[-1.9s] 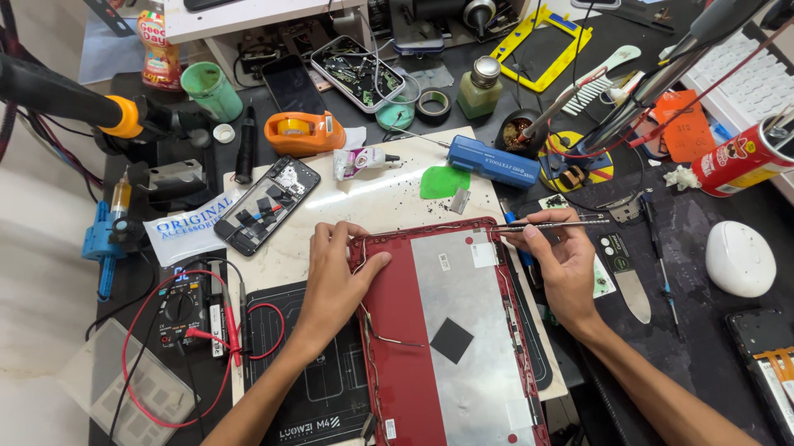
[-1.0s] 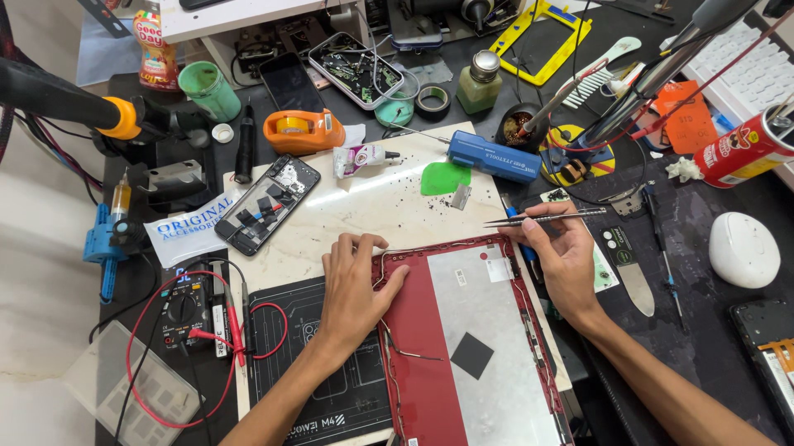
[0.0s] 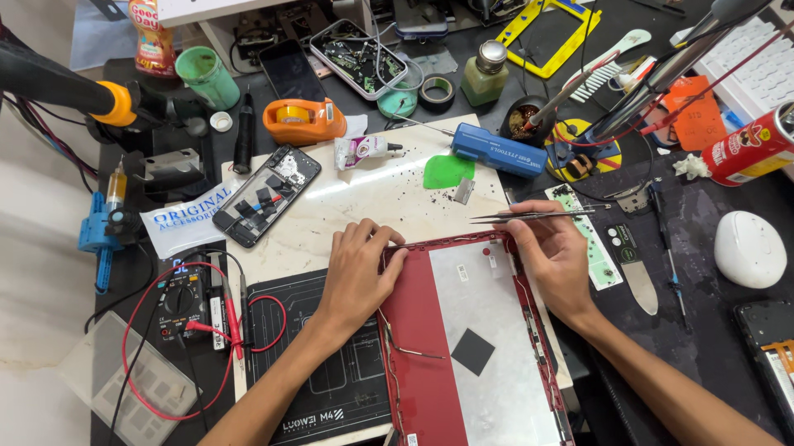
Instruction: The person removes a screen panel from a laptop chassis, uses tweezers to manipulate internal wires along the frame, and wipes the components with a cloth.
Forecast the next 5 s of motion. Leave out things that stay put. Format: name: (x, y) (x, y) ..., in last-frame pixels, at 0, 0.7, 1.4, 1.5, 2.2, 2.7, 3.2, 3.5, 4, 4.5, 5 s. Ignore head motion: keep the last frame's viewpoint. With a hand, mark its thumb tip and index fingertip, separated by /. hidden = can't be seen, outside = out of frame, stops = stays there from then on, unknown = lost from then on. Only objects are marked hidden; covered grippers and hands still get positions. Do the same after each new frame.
metal tweezers: (533, 216) (469, 224) (466, 239) (460, 244) (452, 244) (457, 237) (493, 221) (496, 220) (498, 217) (489, 225) (488, 225)
left hand: (404, 253)/(399, 245) (397, 253)/(394, 248) (388, 263)/(385, 249) (386, 259)/(384, 249) (388, 257)/(388, 246) (405, 255)/(404, 243) (422, 249)/(419, 243) (425, 248)/(422, 242) stops
right hand: (512, 226)/(512, 210) (454, 241)/(454, 225) (453, 252)/(452, 236) (450, 255)/(449, 240) (448, 255)/(445, 239) (451, 251)/(448, 235) (481, 237)/(479, 221) (481, 234)/(481, 221) (483, 233)/(483, 218) (475, 239)/(475, 225) (476, 239)/(475, 224)

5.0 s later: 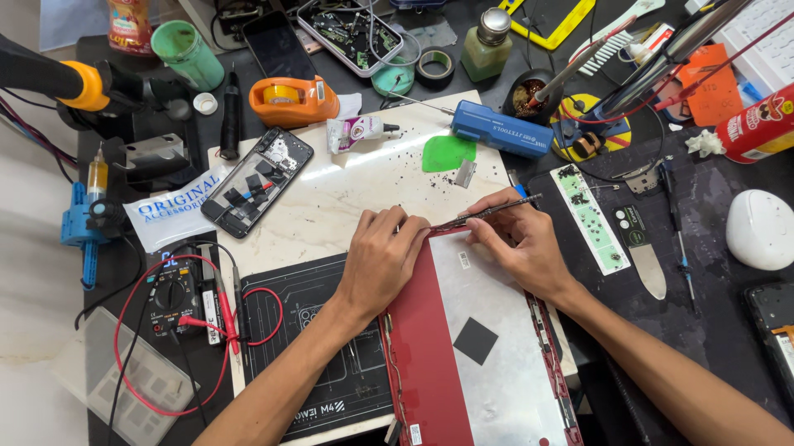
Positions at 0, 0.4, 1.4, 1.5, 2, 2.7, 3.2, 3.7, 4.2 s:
metal tweezers: (488, 212) (491, 212) (506, 210) (508, 208) (498, 213) (491, 217) (496, 213) (506, 213) (529, 208)
left hand: (426, 233)/(423, 227) (429, 237)/(426, 231) (430, 237)/(428, 233) (426, 238)/(427, 236) (437, 237)/(433, 234) (438, 236)/(433, 233) (442, 236)/(436, 232) (435, 234)/(435, 226) (439, 236)/(441, 231)
right hand: (475, 227)/(474, 211) (475, 226)/(477, 213) (493, 225)/(491, 209) (495, 224)/(494, 208) (486, 229)/(478, 220) (480, 231)/(477, 232) (482, 229)/(477, 219) (492, 227)/(486, 213) (514, 222)/(513, 208)

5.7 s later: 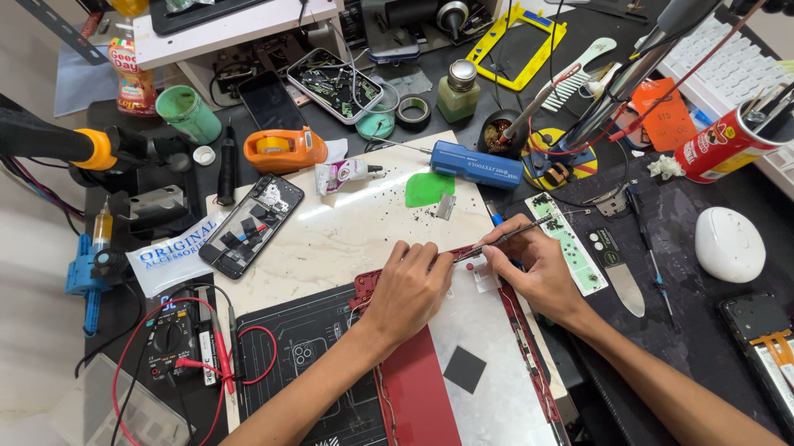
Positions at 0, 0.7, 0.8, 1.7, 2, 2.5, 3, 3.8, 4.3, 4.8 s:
metal tweezers: (504, 238) (506, 238) (509, 237) (512, 240) (513, 240) (517, 237) (526, 232) (538, 230) (538, 231) (545, 230)
left hand: (447, 273)/(443, 267) (448, 268)/(446, 262) (446, 269)/(446, 263) (454, 267)/(450, 260) (451, 269)/(453, 259) (446, 270)/(463, 249) (452, 262)/(457, 249) (466, 257)/(470, 247) (471, 261)/(475, 248) (479, 262)/(477, 250)
right hand: (488, 253)/(487, 242) (493, 253)/(493, 241) (494, 252)/(494, 239) (499, 254)/(497, 240) (499, 254)/(495, 242) (502, 253)/(502, 238) (512, 243)/(511, 230) (521, 240)/(522, 229) stops

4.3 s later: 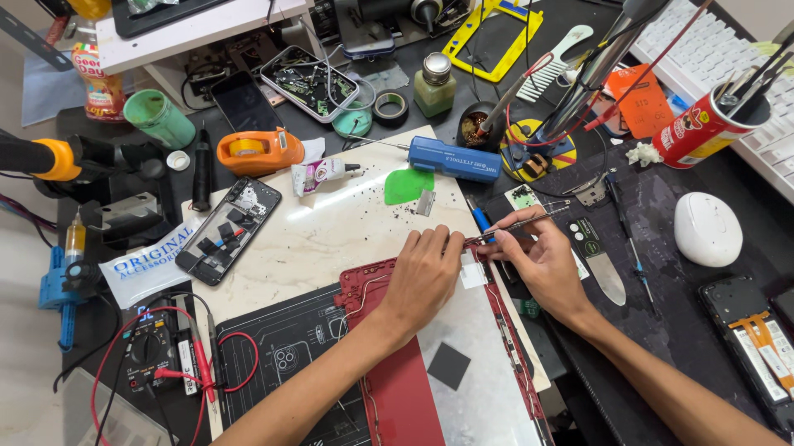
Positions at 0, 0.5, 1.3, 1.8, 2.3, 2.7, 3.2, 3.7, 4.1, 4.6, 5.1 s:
red laptop lid with silver foil lining: (440, 367) (441, 366) (441, 369) (441, 367) (441, 367) (441, 367) (440, 364) (439, 363) (438, 367) (435, 367) (414, 335)
metal tweezers: (516, 227) (523, 225) (530, 221) (532, 223) (531, 223) (527, 224) (527, 221) (536, 216) (540, 216) (536, 226) (541, 225)
left hand: (451, 259)/(454, 246) (459, 260)/(456, 248) (452, 257)/(453, 241) (452, 256)/(454, 241) (453, 254)/(455, 241) (456, 254)/(455, 242) (461, 257)/(451, 241) (467, 286)/(447, 241) (467, 285)/(448, 238) (453, 267)/(439, 237) (363, 237)/(346, 222)
right hand: (501, 235)/(501, 227) (505, 234)/(506, 225) (516, 228)/(520, 218) (511, 230)/(515, 221) (510, 231)/(514, 223) (506, 236)/(510, 225) (511, 230)/(513, 219) (515, 226)/(519, 214) (518, 225)/(521, 213) (516, 226)/(522, 226) (525, 223)/(530, 225)

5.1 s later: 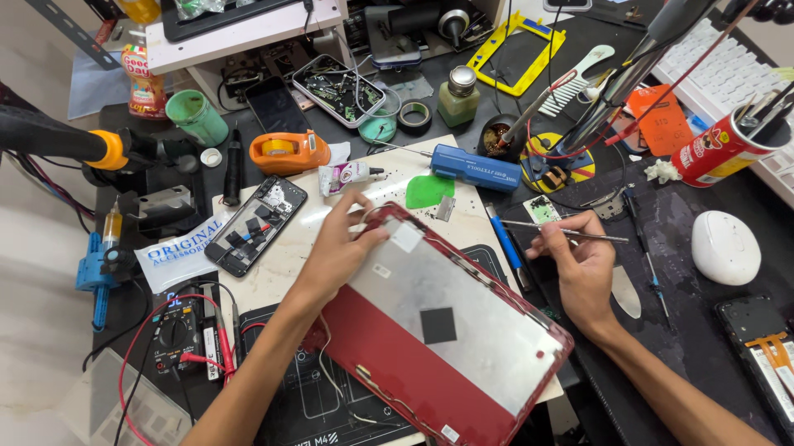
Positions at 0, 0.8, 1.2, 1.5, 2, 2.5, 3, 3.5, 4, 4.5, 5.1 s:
red laptop lid with silver foil lining: (433, 331) (403, 316) (399, 330) (407, 335) (401, 342) (399, 341) (404, 338) stops
metal tweezers: (564, 232) (584, 231) (561, 234) (494, 238) (350, 268) (351, 268) (345, 271) (346, 265) (349, 262) (353, 257) (354, 257)
left hand: (388, 233)/(374, 218) (308, 272)/(285, 261) (305, 299)/(278, 276) (313, 306)/(286, 285) (301, 301)/(288, 291) (290, 293)/(286, 292) (292, 290)/(290, 288) (295, 293)/(297, 286) (305, 297)/(299, 292) stops
right hand: (548, 228)/(553, 231) (569, 222)/(574, 227) (546, 231)/(552, 234) (469, 251)/(471, 237) (341, 285)/(335, 268) (342, 284)/(338, 269) (340, 285)/(334, 274) (338, 281)/(334, 274) (339, 281)/(338, 266) (341, 276)/(342, 262) (343, 275)/(344, 260)

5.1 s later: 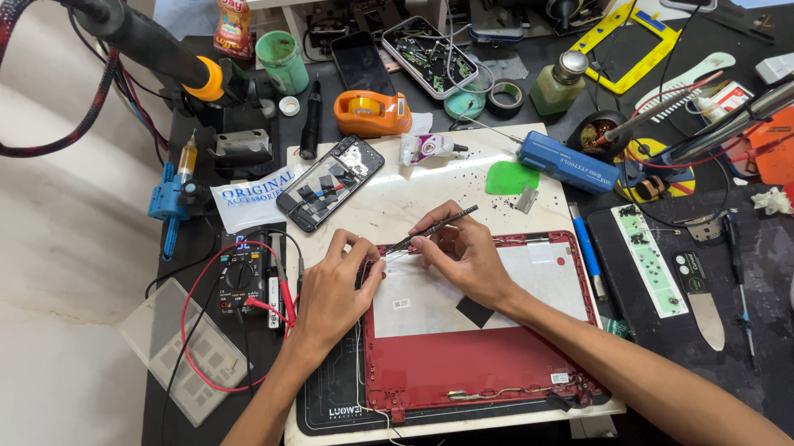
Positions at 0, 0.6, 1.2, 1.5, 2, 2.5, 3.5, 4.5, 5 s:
metal tweezers: (432, 229) (440, 231) (449, 229) (443, 235) (445, 237) (447, 233) (483, 224) stops
left hand: (381, 265)/(373, 261) (380, 264)/(375, 258) (381, 264)/(378, 256) (383, 263)/(379, 255) (386, 263)/(384, 254) (388, 264)/(388, 253) (391, 259)/(395, 247) (410, 250)/(410, 241) (413, 249)/(414, 237)
right hand: (419, 246)/(421, 231) (433, 247)/(428, 232) (438, 244)/(437, 231) (434, 251)/(431, 238) (437, 251)/(433, 240) (438, 249)/(434, 236) (470, 242)/(469, 230) (472, 238)/(473, 224) (475, 238)/(477, 227)

